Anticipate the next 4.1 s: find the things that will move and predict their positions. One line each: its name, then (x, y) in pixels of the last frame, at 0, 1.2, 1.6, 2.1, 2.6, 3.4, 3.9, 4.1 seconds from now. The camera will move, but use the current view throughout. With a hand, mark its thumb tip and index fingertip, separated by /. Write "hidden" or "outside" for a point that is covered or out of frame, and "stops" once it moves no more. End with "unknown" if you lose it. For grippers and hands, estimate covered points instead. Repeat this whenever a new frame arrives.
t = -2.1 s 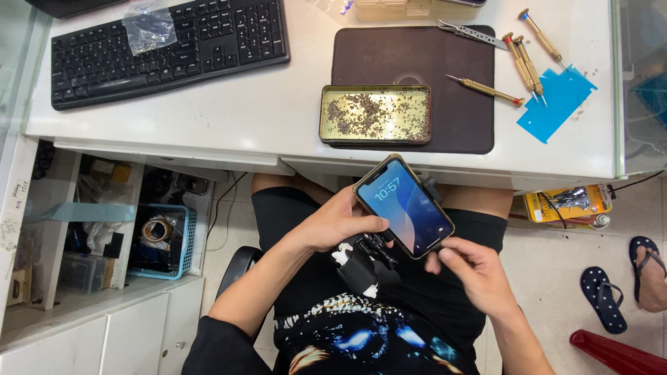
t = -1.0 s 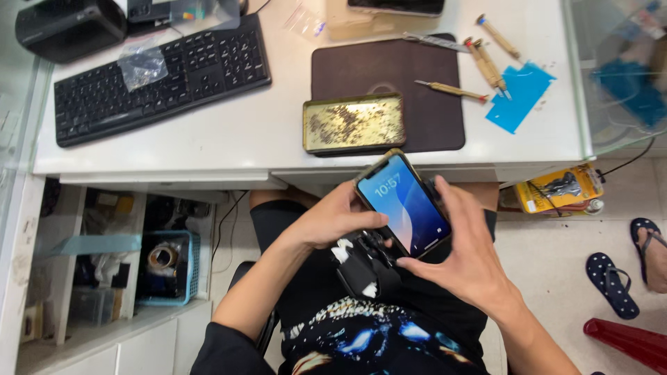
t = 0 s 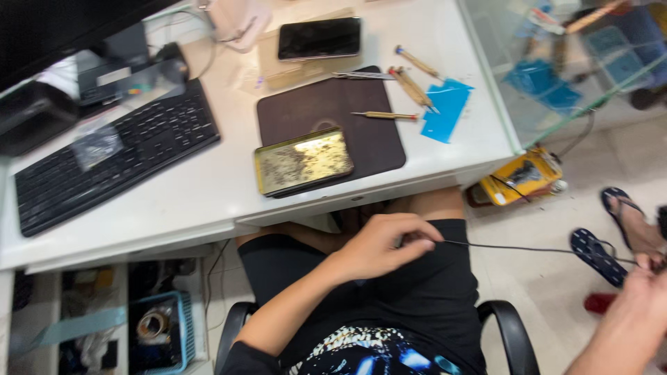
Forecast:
phone with lit blue screen: hidden (610, 46) (615, 23) (591, 18) (591, 18) (591, 18) hidden hidden
phone with dark screen: (319, 39) (319, 39) (319, 39) (319, 39) (319, 39) (304, 91) (280, 177) (277, 184)
black charging cable: (511, 248) (432, 207) (518, 181) (523, 178) (528, 191) (407, 170) (344, 179) (340, 188)
left hand: (427, 245)/(436, 238) (376, 247)/(379, 242) (370, 246)/(371, 238) (368, 246)/(370, 237) (306, 174)/(298, 145) (297, 124)/(296, 56) (286, 209)/(275, 139) (279, 220)/(271, 147)
right hand: outside (563, 68)/(641, 51) (589, 10)/(654, 17) (618, 33)/(625, 35) (612, 183)/(597, 184) (387, 109)/(376, 95) (343, 185)/(327, 175) (342, 197)/(328, 185)

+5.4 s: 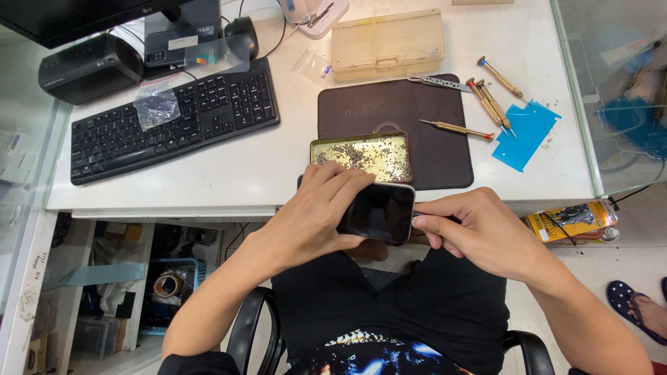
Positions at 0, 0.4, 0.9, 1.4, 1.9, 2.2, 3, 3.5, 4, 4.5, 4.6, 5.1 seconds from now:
phone with dark screen: (363, 209) (354, 214) (296, 219) (233, 247) (184, 246) (188, 229) hidden hidden hidden hidden hidden hidden
gold tin tray of screws: (361, 158) (361, 158) (361, 158) (361, 158) (361, 158) (361, 158) (361, 169) (357, 176) (366, 167) (377, 167) (379, 167) (377, 173)
dark printed tin lid with round window: hidden hidden hidden hidden hidden hidden hidden (332, 203) (239, 185) (376, 160) stops
white desk drawer: (177, 215) (177, 215) (177, 215) (182, 245) (179, 307) (175, 299) (182, 217) stops
left hand: (358, 244)/(370, 178) (346, 248)/(363, 180) (202, 240)/(174, 224) (217, 265)/(243, 246) (212, 335)/(220, 315) (219, 322)/(208, 316) (336, 204)/(329, 136) (325, 218)/(293, 129) (250, 223)/(215, 134) (408, 193)/(414, 131) (394, 199)/(398, 119) (354, 200)/(354, 148)
right hand: (421, 224)/(410, 232) (399, 267)/(395, 168) (318, 249)/(318, 187) (256, 274)/(256, 217) (194, 270)/(210, 235) (189, 261)/(207, 216) (380, 200)/(366, 132) (377, 206)/(358, 134) (383, 197)/(372, 131) (411, 202)/(412, 123) (413, 198)/(411, 125) (400, 197)/(387, 148)

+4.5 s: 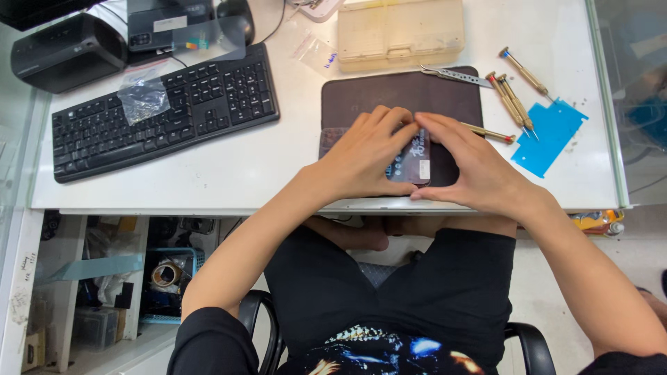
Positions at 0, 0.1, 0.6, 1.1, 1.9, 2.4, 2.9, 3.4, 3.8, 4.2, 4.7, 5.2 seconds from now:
gold tin tray of screws: (377, 161) (379, 161) (378, 167) (376, 161) (413, 160) (350, 188) (201, 269) (113, 324) hidden hidden hidden hidden
dark printed tin lid with round window: (377, 155) (380, 156) (377, 160) (373, 160) (411, 159) (329, 192) (166, 285) (98, 330) hidden hidden hidden hidden
brass screwdriver with red cap: (507, 100) (507, 100) (507, 100) (507, 100) hidden hidden hidden hidden hidden hidden (500, 87) (500, 85)
left hand: (411, 192)/(419, 124) (395, 198)/(402, 112) (352, 197)/(353, 142) (350, 193)/(354, 140) (401, 192)/(409, 118) (329, 228)/(313, 158) (193, 305)/(140, 287) (102, 312)/(94, 335) (96, 309)/(84, 333) (220, 281)/(215, 268) (363, 153)/(368, 127) (449, 97)/(462, 78)
right hand: (414, 202)/(418, 116) (416, 198)/(417, 118) (402, 196)/(389, 143) (400, 185)/(398, 130) (492, 107)/(495, 89) (361, 221)/(327, 162) (218, 286)/(190, 262) (157, 336)/(139, 328) (261, 251)/(254, 241) (281, 241)/(266, 232) (511, 124)/(523, 99) (498, 113)/(509, 78)

